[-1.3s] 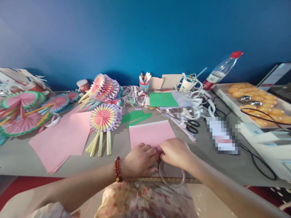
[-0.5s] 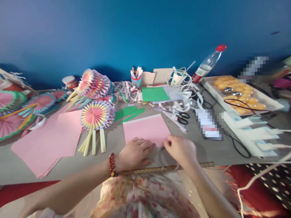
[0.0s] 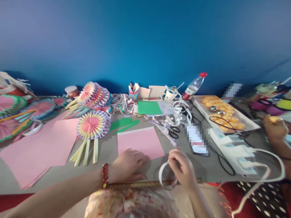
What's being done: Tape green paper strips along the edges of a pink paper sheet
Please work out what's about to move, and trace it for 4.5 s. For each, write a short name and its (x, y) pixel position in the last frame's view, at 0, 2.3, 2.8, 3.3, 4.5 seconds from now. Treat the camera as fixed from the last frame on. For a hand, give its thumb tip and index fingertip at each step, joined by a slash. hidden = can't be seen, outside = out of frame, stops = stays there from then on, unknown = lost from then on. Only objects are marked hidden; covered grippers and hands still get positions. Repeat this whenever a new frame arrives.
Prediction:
left hand: (145, 182)/(150, 159) (115, 97)/(116, 101) (115, 107)/(117, 108) (127, 105)/(127, 100) (137, 115)/(138, 112)

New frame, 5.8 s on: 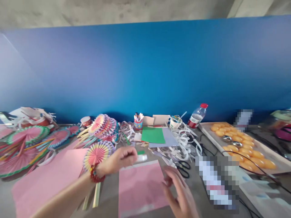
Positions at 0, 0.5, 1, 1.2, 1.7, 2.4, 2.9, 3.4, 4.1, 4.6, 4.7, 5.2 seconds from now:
white double-sided tape roll: (138, 159) (139, 176) (142, 174) (141, 175) (139, 176) (139, 177) (137, 178) (137, 178) (135, 177) (134, 176) (134, 176) (147, 187)
left hand: (138, 155)/(134, 160) (128, 165)/(132, 164) (131, 177)/(133, 171) (130, 179)/(131, 177) (129, 182)/(132, 176) (127, 182)/(130, 180) (126, 182)/(127, 181) (126, 183)/(127, 181) (125, 181)/(124, 182) (122, 178)/(123, 181) (121, 178)/(122, 182) (123, 188)/(124, 192)
right hand: (165, 185)/(162, 174) (142, 187)/(145, 194) (138, 189)/(137, 191) (138, 191)/(136, 192) (137, 192)/(137, 196) (135, 193)/(136, 198) (134, 193)/(134, 199) (134, 193)/(133, 198) (131, 192)/(132, 197) (132, 191)/(132, 195) (133, 190)/(133, 194) (150, 194)/(154, 201)

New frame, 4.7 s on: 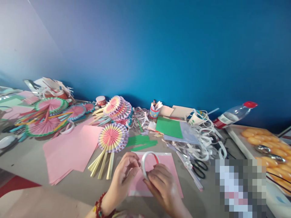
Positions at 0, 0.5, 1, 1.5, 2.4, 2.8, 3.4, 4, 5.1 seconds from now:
pink paper sheet with taped edges: (152, 167) (152, 167) (154, 172) (142, 173) stops
white double-sided tape roll: (150, 166) (163, 180) (196, 192) (171, 195) outside outside (197, 213) stops
left hand: (137, 166)/(138, 169) (140, 176)/(141, 181) (146, 198)/(156, 188) (149, 187)/(150, 185) (153, 193)/(151, 198) (152, 194)/(151, 200) (145, 194)/(146, 198) (146, 195)/(147, 198) (147, 195)/(148, 197)
right hand: (147, 178)/(147, 182) (168, 189)/(171, 196) (196, 205)/(194, 204) (176, 216)/(174, 214) (193, 217)/(188, 217) (190, 216)/outside (182, 211)/outside (183, 212)/outside (184, 213)/outside

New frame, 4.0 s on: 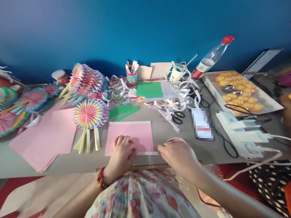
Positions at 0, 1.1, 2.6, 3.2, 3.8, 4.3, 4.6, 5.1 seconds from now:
white double-sided tape roll: (176, 147) (176, 146) (175, 146) (175, 146) (176, 148) (176, 150) (176, 154) (177, 154)
left hand: (134, 150)/(136, 152) (135, 149)/(136, 151) (134, 150)/(137, 151) (135, 156)/(146, 153) (140, 157)/(152, 154) (143, 157)/(153, 152) stops
right hand: (164, 150)/(166, 155) (165, 151)/(165, 154) (166, 150)/(165, 154) (166, 150)/(165, 154) (164, 151)/(165, 154) (168, 156)/(166, 159) (166, 158)/(164, 160) (166, 159)/(165, 160)

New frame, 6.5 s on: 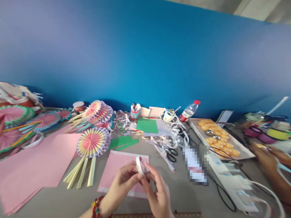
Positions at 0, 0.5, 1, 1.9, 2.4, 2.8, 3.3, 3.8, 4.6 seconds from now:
pink paper sheet with taped edges: (122, 171) (122, 171) (131, 177) (135, 182) (131, 176) (136, 172) (129, 149) stops
white double-sided tape roll: (141, 167) (160, 165) stops
white tape backing strip: (130, 154) (130, 154) (130, 154) (127, 157) (130, 153) (137, 151) (130, 133) (130, 135) (131, 136)
left hand: (142, 174)/(144, 179) (119, 176)/(124, 174) (115, 190)/(123, 180) (123, 156)/(119, 162) (117, 149)/(115, 156) (119, 145)/(118, 152) (130, 136)/(129, 140) (129, 134)/(129, 139) (129, 138)/(128, 143)
right hand: (144, 179)/(145, 165) (161, 176)/(152, 169) (139, 167)/(134, 158) (130, 159)/(133, 162) (143, 156)/(147, 160) (155, 151)/(163, 155) (133, 137)/(129, 132) (134, 133)/(132, 134) (134, 135)/(131, 137)

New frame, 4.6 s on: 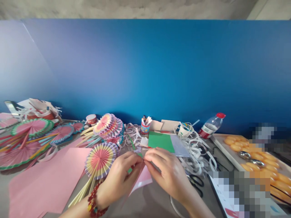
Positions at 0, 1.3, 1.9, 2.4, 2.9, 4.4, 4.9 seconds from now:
pink paper sheet with taped edges: (142, 179) (140, 183) (145, 174) (129, 165) (117, 189) (155, 185) (144, 201)
white tape backing strip: (143, 159) (144, 161) (149, 156) (174, 139) (220, 134) (160, 146) (160, 146)
left hand: (142, 163)/(140, 170) (141, 164)/(140, 172) (137, 162)/(136, 171) (114, 148)/(113, 154) (98, 168)/(98, 163) (133, 197)/(131, 198) outside
right hand: (148, 160)/(144, 163) (148, 162)/(145, 166) (155, 155)/(155, 161) (196, 135)/(194, 138) (233, 136)/(229, 136) (179, 181)/(180, 159) (168, 194)/(170, 170)

